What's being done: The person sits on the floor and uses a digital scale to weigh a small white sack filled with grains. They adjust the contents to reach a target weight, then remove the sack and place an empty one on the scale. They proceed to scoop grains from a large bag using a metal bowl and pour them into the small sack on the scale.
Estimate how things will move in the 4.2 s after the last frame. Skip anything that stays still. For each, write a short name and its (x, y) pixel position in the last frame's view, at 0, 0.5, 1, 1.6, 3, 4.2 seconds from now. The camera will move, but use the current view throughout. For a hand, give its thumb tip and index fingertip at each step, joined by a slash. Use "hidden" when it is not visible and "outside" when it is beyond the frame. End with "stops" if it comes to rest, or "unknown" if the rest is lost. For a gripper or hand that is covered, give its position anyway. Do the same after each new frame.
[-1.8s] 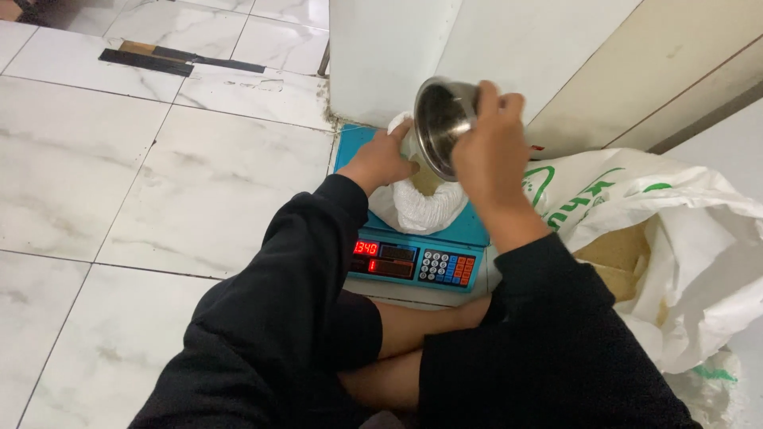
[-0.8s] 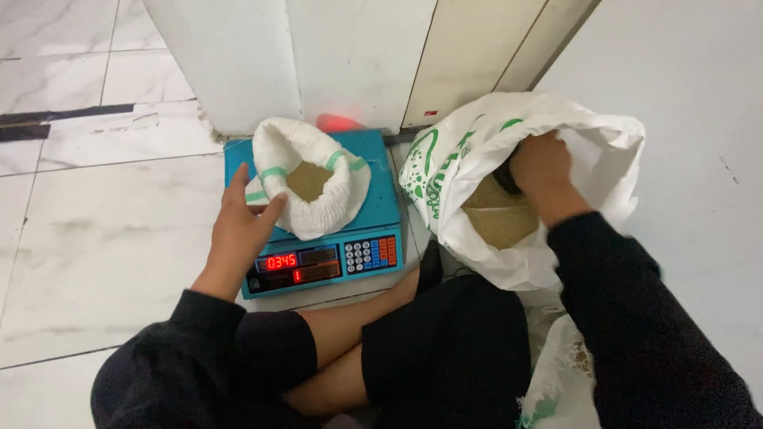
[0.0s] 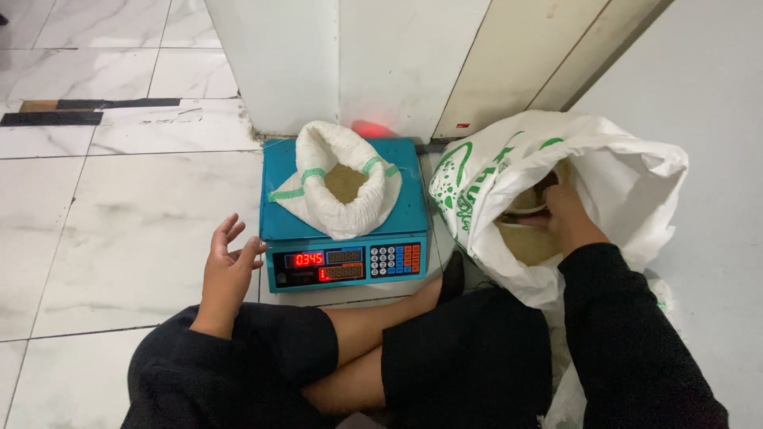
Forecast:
stainless steel bowl: (529, 198) (550, 198) (604, 206) (429, 128) (336, 136) (471, 139)
left hand: (259, 237)/(237, 215) (261, 240)/(249, 222) (294, 186)/(284, 182) (315, 169)/(305, 175) (309, 154)/(303, 155) (315, 160)/(299, 167)
right hand: (527, 199)/(542, 186) (565, 213)/(570, 206) (632, 235)/(610, 203) (461, 145)/(461, 119) (356, 128)/(357, 106) (493, 180)/(487, 149)

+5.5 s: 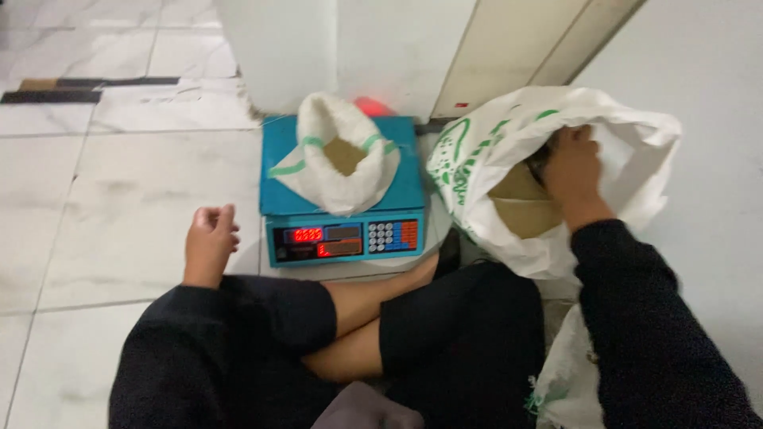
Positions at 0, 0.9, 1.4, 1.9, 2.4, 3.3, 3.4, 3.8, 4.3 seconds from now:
stainless steel bowl: (542, 161) (525, 184) (569, 180) (574, 170) (437, 118) (357, 126) (355, 127) (351, 128) (344, 125)
left hand: (230, 207)/(227, 217) (236, 205)/(238, 216) (241, 204)/(243, 216) (301, 151)/(288, 174) (318, 150)/(306, 163) (309, 143)/(309, 154) stops
right hand: (559, 158)/(569, 134) (531, 169)/(531, 150) (586, 205)/(581, 172) (596, 204)/(578, 164) (464, 142)/(458, 110) (383, 112)/(375, 99) (381, 114)/(373, 101) (376, 110)/(375, 98) (366, 110)/(366, 98)

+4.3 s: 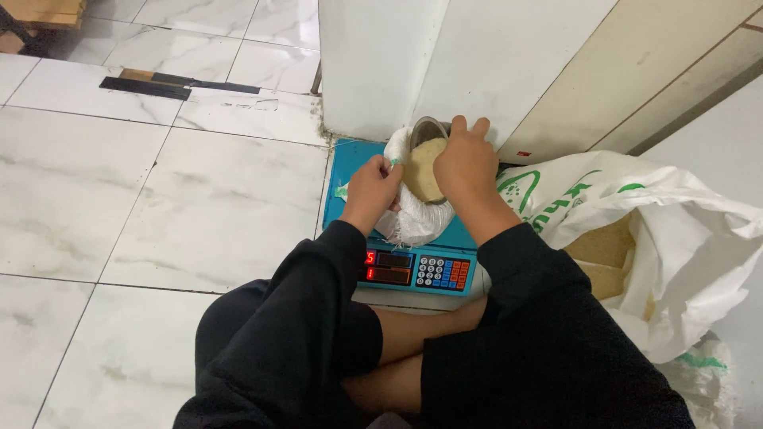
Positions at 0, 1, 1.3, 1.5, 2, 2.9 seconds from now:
stainless steel bowl: (429, 158) (471, 150) (599, 257) (675, 289) (591, 234) (591, 234)
left hand: (397, 171)/(396, 181) (398, 172)/(395, 182) (397, 171)/(383, 187) (398, 171)/(384, 189) (404, 184)/(390, 193) (397, 203)/(383, 199)
right hand: (458, 149)/(457, 138) (501, 166)/(506, 130) (623, 269)/(615, 255) (699, 303)/(697, 288) (625, 238)/(643, 238) (448, 339)/(441, 326)

